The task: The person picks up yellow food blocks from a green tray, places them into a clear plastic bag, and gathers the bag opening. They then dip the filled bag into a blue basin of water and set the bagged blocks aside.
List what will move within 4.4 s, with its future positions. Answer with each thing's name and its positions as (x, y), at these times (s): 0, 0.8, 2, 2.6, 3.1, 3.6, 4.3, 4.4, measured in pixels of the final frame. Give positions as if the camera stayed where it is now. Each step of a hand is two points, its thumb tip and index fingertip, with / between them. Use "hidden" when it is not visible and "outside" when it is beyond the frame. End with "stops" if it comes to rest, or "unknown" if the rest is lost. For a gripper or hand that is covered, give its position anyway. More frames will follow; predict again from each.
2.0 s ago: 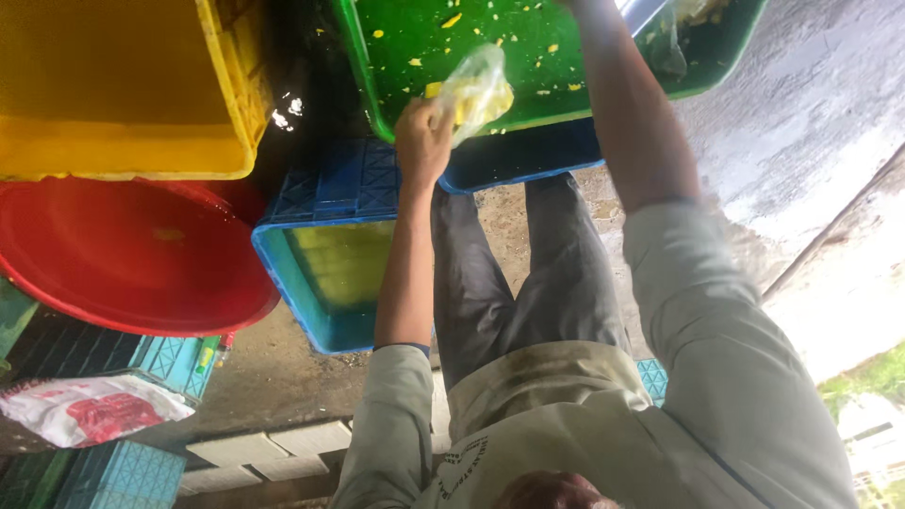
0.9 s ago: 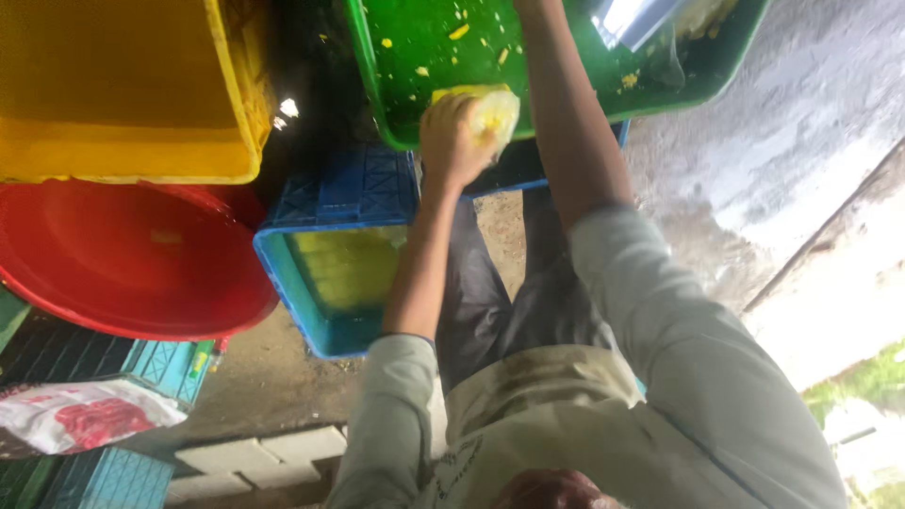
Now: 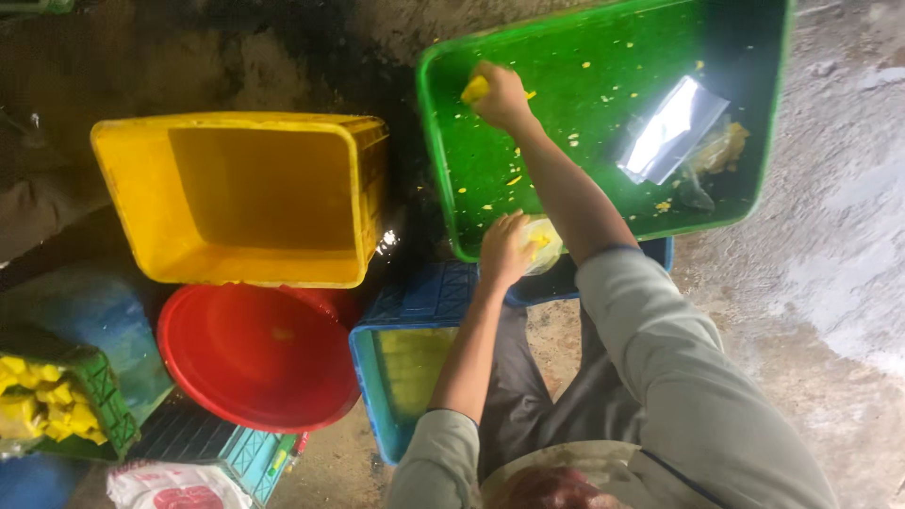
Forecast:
clear plastic bag of yellow blocks: (537, 243) (550, 242) (557, 257) (551, 246) (558, 235) (537, 239) stops
green plastic tray: (601, 120) (601, 120) (574, 164) (520, 167) stops
handful of yellow food blocks: (477, 89) (539, 249) hidden hidden hidden hidden hidden hidden
left hand: (543, 236)/(533, 207) (546, 222)/(547, 211) (542, 254)/(538, 234) (515, 252)/(480, 215) (513, 255)/(467, 223) (493, 262)/(446, 237) (627, 266)/(649, 266) (628, 265)/(653, 266)
right hand: (463, 100)/(462, 71) (543, 248)/(533, 223) (587, 271)/(599, 247) (587, 245)/(595, 230) (564, 226)/(571, 218) (558, 224)/(567, 218) (626, 321)/(636, 299) (632, 323)/(641, 299)

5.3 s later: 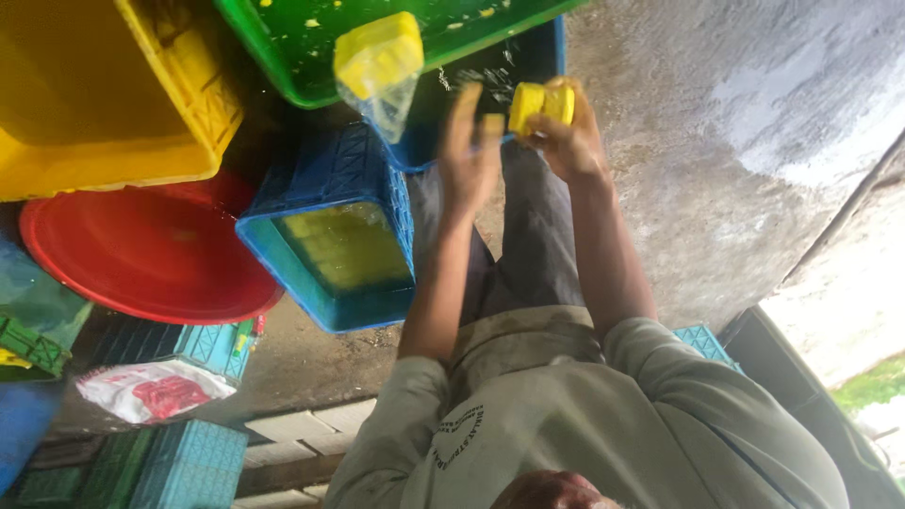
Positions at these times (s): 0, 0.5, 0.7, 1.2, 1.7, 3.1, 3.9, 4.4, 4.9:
clear plastic bag of yellow blocks: (379, 64) (379, 64) (385, 70) (375, 54) (385, 48) (370, 315) (336, 297) (259, 241) (283, 185)
stack of yellow food blocks: (542, 107) (462, 146) (433, 154) (387, 75) hidden hidden hidden hidden hidden
left hand: (480, 122)/(470, 98) (362, 82)/(318, 22) (353, 84)/(348, 65) (354, 69)/(345, 42) (364, 75)/(363, 21) (378, 336)/(374, 323) (412, 354)/(407, 350) (307, 233)/(308, 233) (287, 205)/(300, 212)
right hand: (535, 119)/(547, 82) (464, 153)/(454, 111) (431, 161)/(426, 127) (363, 87)/(368, 59) (395, 61)/(410, 16) (443, 330)/(347, 330) (340, 301)/(337, 310) (259, 245)/(257, 250) (289, 204)/(258, 183)

